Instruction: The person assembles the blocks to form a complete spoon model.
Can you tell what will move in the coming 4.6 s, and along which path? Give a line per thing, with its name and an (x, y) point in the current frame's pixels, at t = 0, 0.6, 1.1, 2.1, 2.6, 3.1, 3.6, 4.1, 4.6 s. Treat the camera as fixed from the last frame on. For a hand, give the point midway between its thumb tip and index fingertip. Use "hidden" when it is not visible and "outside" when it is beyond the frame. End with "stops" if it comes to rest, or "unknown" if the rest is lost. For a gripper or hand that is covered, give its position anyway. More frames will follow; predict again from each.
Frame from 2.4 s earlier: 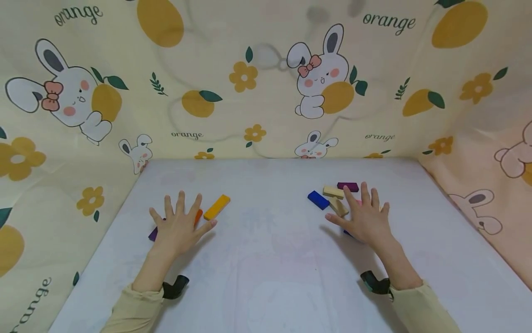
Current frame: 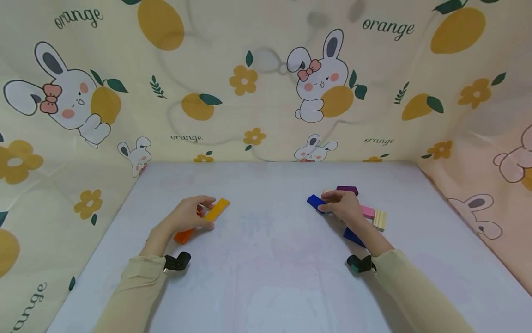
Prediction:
long yellow block: (217, 210) (217, 211) (220, 212) (247, 214) (269, 228) stops
left hand: (220, 212) (223, 211) (225, 211) (253, 214) (275, 228) stops

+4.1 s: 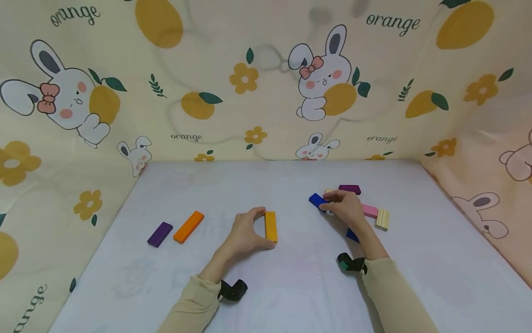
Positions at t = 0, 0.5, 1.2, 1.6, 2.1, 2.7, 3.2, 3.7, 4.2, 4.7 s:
blue block: (319, 202) (319, 201) (286, 203) (278, 203) (271, 207) stops
right hand: (327, 200) (326, 201) (293, 201) (284, 202) (280, 203) (280, 203) (281, 203) (281, 203) (285, 200) (340, 213)

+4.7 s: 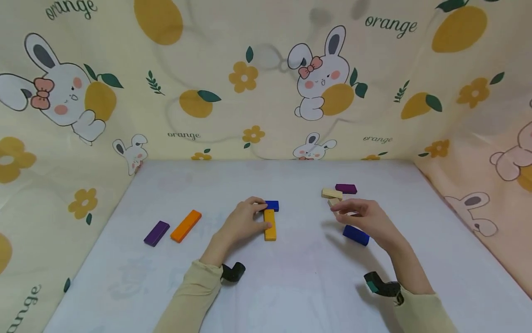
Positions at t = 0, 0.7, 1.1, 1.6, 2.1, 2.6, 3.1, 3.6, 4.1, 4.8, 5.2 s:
blue block: (356, 235) (356, 234) (357, 237) (356, 239) (356, 239) (350, 230) (336, 224) (323, 231) (311, 235) (286, 246) (281, 255)
right hand: (338, 212) (361, 228) (364, 234) (362, 236) (360, 236) (354, 228) (341, 223) (327, 228) (314, 234) (290, 243) (286, 251)

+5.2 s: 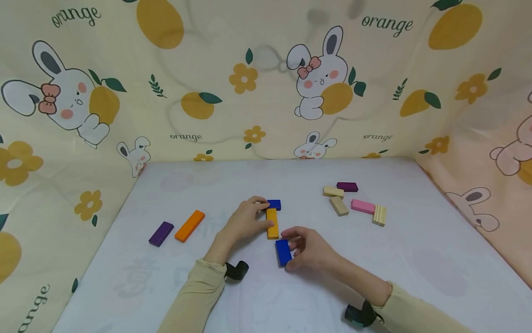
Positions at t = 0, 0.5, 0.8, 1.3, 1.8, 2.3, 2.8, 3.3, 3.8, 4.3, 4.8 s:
right hand: (288, 249) (286, 250) (284, 249) (283, 249) (281, 247) (279, 246) (279, 247) (279, 247) (279, 248) (281, 247) (327, 215)

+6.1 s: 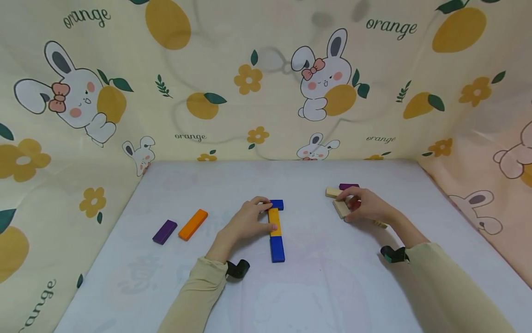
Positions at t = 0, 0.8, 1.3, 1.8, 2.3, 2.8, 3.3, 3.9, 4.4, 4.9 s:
plain wooden block: (342, 209) (343, 210) (342, 209) (343, 209) (334, 206) (309, 237) (295, 268) (286, 275) (281, 274) (280, 274)
right hand: (345, 208) (346, 211) (345, 210) (345, 211) (335, 208) (310, 237) (297, 266) (292, 273) (286, 270) (284, 271)

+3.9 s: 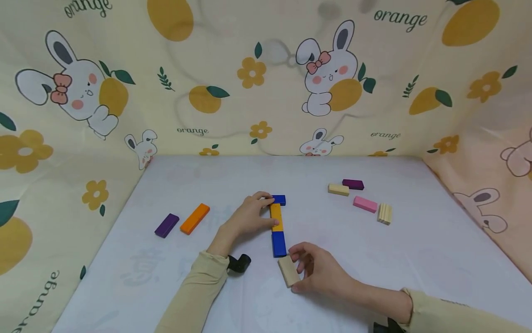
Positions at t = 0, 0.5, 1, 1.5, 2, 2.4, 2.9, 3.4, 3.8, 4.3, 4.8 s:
left hand: (282, 211) (282, 210) (282, 210) (282, 210) (282, 211) (282, 211) (282, 210) (282, 210) (282, 210) (282, 211) (254, 211)
right hand: (294, 268) (288, 266) (286, 267) (286, 267) (286, 266) (290, 249) (284, 239) stops

